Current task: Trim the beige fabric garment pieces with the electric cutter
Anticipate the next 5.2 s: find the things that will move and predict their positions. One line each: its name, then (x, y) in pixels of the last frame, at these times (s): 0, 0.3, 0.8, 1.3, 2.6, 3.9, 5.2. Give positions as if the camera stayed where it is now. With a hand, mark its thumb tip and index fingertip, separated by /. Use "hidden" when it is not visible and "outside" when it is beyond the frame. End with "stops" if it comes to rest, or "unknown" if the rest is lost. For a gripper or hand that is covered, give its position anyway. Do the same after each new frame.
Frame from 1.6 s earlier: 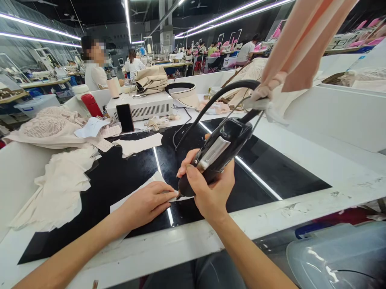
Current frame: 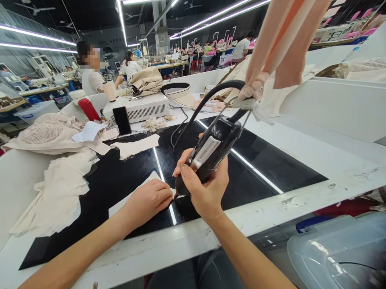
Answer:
black electric cutter: (209, 152) (208, 152) (209, 152) (207, 152) (209, 148) (209, 139) (195, 112)
beige fabric piece: (141, 197) (140, 197) (140, 197) (140, 197) (139, 198) (140, 210) (144, 144)
left hand: (172, 195)/(173, 198) (172, 194)/(173, 197) (173, 195)/(173, 198) (172, 195)/(174, 197) (162, 197)/(174, 194) (169, 189)/(172, 186) (127, 134)/(124, 134)
right hand: (177, 162)/(194, 151) (177, 162)/(193, 149) (177, 162)/(193, 150) (175, 161)/(192, 148) (177, 158)/(192, 150) (184, 154)/(215, 124) (150, 132)/(153, 132)

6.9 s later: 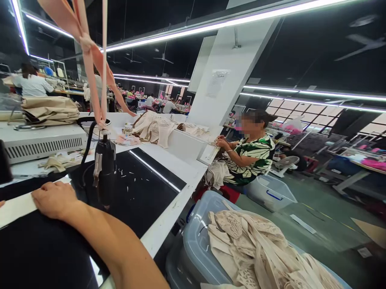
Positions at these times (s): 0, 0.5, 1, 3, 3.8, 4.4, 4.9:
beige fabric piece: (18, 208) (7, 212) outside stops
beige fabric piece: hidden hidden hidden outside outside (32, 273) (33, 270)

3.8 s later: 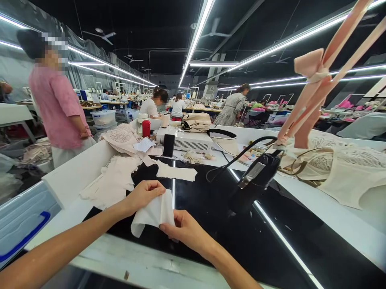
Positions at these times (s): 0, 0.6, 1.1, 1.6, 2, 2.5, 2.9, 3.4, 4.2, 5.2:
black electric cutter: (257, 177) (257, 177) (257, 177) (257, 177) (257, 177) (230, 177) (250, 189) (254, 207) (246, 201) (245, 200)
beige fabric piece: (154, 214) (176, 215) (173, 213) (166, 213) (166, 210) (167, 213) (176, 213) (177, 212) stops
left hand: (167, 188)/(160, 196) (176, 226)/(175, 216) (172, 233)/(181, 220) (170, 229)/(180, 218) (171, 235)/(182, 223) (171, 228)/(185, 227) (182, 232)/(183, 227) (196, 243)/(190, 242) (197, 236)/(193, 240) (193, 244)/(196, 244)
right hand: (157, 226)/(167, 229) (182, 198)/(173, 197) (193, 200)/(180, 193) (182, 210)/(172, 203) (233, 187)/(298, 174) (210, 175)/(240, 163) (223, 190)/(242, 181) (230, 208)/(242, 204) (220, 204)/(237, 196) (218, 202)/(236, 195)

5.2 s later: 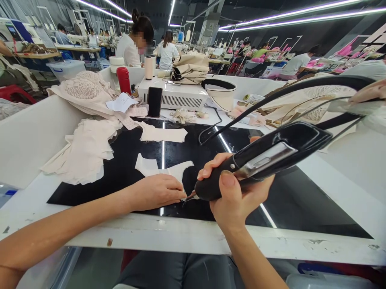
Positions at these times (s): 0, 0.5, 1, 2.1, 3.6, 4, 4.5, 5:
black electric cutter: (261, 161) (261, 161) (258, 161) (251, 161) (228, 137) (255, 141) (248, 141) (250, 146)
beige fabric piece: (165, 172) (164, 172) (163, 173) (164, 173) (157, 190) stops
left hand: (181, 201)/(185, 200) (181, 202)/(185, 201) (179, 200)/(184, 201) (180, 201)/(186, 199) (163, 199)/(180, 202) (183, 190)/(188, 188) (186, 192)/(190, 189) (185, 193)/(191, 190)
right hand: (218, 165)/(243, 155) (218, 165)/(244, 154) (221, 163)/(244, 156) (215, 165)/(239, 157) (212, 151)/(231, 138) (227, 145)/(246, 144) (221, 145)/(236, 143) (222, 148)/(236, 145)

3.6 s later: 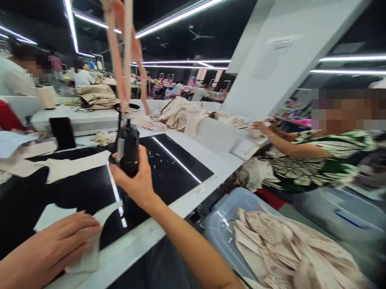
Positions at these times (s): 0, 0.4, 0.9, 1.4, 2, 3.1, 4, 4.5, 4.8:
black electric cutter: (128, 149) (142, 146) (139, 146) (138, 150) (137, 150) (140, 152) (137, 151) (137, 152) (129, 152)
beige fabric piece: (77, 229) (84, 228) (84, 230) stops
left hand: (89, 234)/(109, 224) (111, 210)/(118, 205) (118, 209)/(122, 204) (118, 211)/(123, 204) (116, 212)/(123, 205) (116, 210)/(123, 205) (109, 220)/(117, 213) (106, 219)/(115, 216) (107, 219)/(115, 216)
right hand: (105, 166)/(123, 151) (122, 157)/(135, 151) (119, 158)/(130, 152) (118, 160)/(129, 154) (118, 160)/(131, 155) (121, 163)/(131, 155) (118, 163)/(130, 154) (118, 162)/(129, 151) (108, 163)/(121, 152)

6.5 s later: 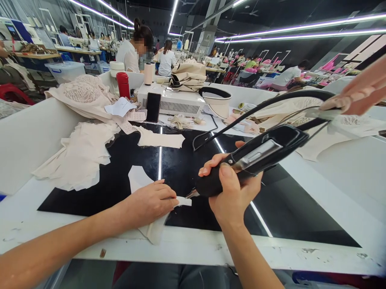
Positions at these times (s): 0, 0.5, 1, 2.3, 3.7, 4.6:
black electric cutter: (251, 158) (246, 166) (257, 168) (265, 182) (257, 168) (235, 162)
beige fabric piece: (153, 200) (152, 200) (152, 201) (158, 188) (157, 185) (158, 183)
left hand: (172, 204)/(177, 206) (173, 203)/(177, 206) (173, 205)/(177, 206) (155, 196)/(167, 200) (172, 249)/(179, 207) (168, 250)/(177, 208)
right hand: (216, 160)/(231, 151) (210, 169)/(226, 156) (219, 169)/(236, 159) (215, 178)/(245, 176) (215, 166)/(235, 156) (200, 163)/(215, 162)

